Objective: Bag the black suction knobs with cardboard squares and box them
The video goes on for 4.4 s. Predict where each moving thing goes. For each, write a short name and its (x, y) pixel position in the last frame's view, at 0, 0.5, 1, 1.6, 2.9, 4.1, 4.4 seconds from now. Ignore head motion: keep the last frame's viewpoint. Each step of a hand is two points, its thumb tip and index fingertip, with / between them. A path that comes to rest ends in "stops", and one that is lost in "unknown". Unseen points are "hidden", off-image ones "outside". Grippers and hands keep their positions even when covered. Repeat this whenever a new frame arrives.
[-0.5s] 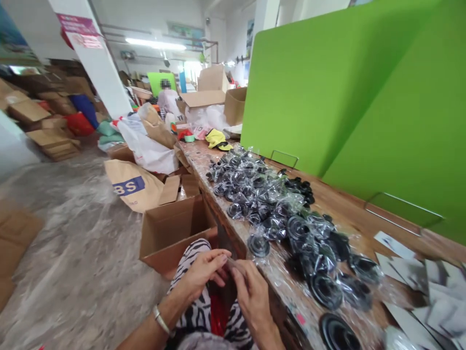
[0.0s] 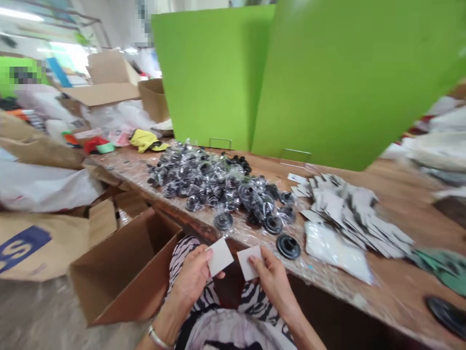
grey cardboard square: (219, 257) (244, 263) (237, 264) (243, 266) (271, 261) (260, 260) (246, 263)
grey cardboard square: (250, 262) (315, 222) (308, 224) stops
bare black suction knob: (288, 246) (288, 246) (287, 247) (308, 253) (290, 248) (292, 248) (305, 241)
left hand: (216, 251)/(210, 256) (245, 254)/(242, 250) (240, 256)/(239, 252) (248, 258)/(245, 253) (281, 241)/(279, 238) (270, 247)/(266, 243) (255, 252)/(250, 247)
right hand: (253, 253)/(250, 254) (318, 218)/(321, 209) (290, 245)/(289, 236) (314, 253)/(313, 253) (290, 250)/(286, 251) (302, 242)/(297, 240) (313, 239)/(313, 233)

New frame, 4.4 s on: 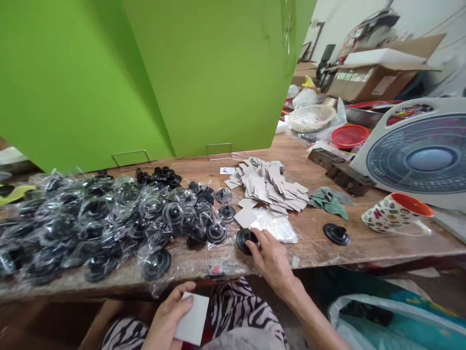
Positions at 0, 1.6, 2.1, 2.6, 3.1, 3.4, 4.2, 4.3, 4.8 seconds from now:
grey cardboard square: (192, 317) hidden hidden (154, 334) hidden hidden hidden hidden hidden
bare black suction knob: (246, 240) (200, 174) (184, 176) hidden hidden hidden hidden hidden hidden
bagged black suction knob: (156, 263) (156, 263) (156, 263) (154, 271) (163, 314) (166, 316) (173, 315) (171, 316) (173, 323)
bagged black suction knob: (216, 232) (216, 232) (216, 232) (216, 232) (216, 232) (215, 234) (181, 310) (176, 313) (176, 321)
bare black suction knob: hidden hidden hidden (196, 239) (196, 239) (196, 239) (196, 239) (196, 239) (219, 237)
right hand: (249, 239)/(248, 230) (197, 171)/(200, 169) (179, 174)/(182, 171) (149, 285)/(145, 266) (159, 328)/(148, 311) (211, 240)/(209, 231) (184, 293)/(179, 292) (188, 269)/(187, 255) (217, 237)/(217, 229)

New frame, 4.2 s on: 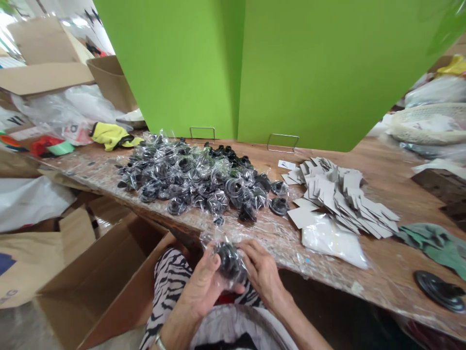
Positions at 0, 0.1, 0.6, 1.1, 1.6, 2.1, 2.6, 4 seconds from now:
grey cardboard square: (301, 217) (301, 217) (301, 217) (301, 217) (294, 216) (258, 238) (267, 249) hidden
bagged black suction knob: (224, 261) (222, 260) (220, 267) (202, 266) (216, 267) (218, 272) (204, 275) (117, 296)
bagged black suction knob: (231, 261) (226, 260) (223, 267) (204, 264) (219, 266) (221, 273) (204, 275) (111, 292)
bare black suction knob: (248, 214) (248, 214) (271, 220) (263, 187) (258, 163) (258, 163) (258, 163) hidden
left hand: (220, 253)/(223, 241) (217, 252)/(218, 244) (215, 253)/(215, 247) (197, 259)/(191, 248) (214, 262)/(209, 249) (214, 272)/(210, 258) (192, 273)/(191, 260) (110, 284)/(104, 286)
right hand: (241, 249)/(234, 247) (244, 233)/(243, 223) (278, 218)/(274, 212) unknown

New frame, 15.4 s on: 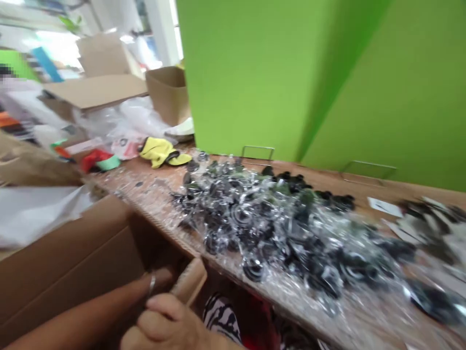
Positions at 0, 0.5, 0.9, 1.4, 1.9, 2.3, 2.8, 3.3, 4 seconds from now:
grey cardboard square: hidden outside outside (390, 341) outside outside outside outside hidden
bagged black suction knob: (433, 301) (433, 301) (430, 289) outside outside outside outside outside outside
bagged black suction knob: (399, 250) (399, 250) (399, 250) (399, 250) (399, 250) (392, 240) (436, 297) (386, 326) outside

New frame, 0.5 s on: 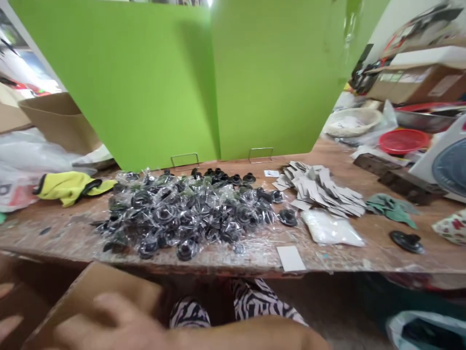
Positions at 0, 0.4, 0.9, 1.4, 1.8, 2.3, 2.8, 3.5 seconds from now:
grey cardboard square: (291, 258) (291, 258) (279, 257) (291, 278) (259, 275) (264, 281) (250, 284) hidden
bagged black suction knob: (288, 218) (287, 216) (296, 259) (301, 261) (266, 257) (270, 264) (264, 277) (207, 319)
bagged black suction knob: (277, 196) (277, 196) (277, 196) (277, 196) (273, 196) (293, 219) (275, 248) (220, 298)

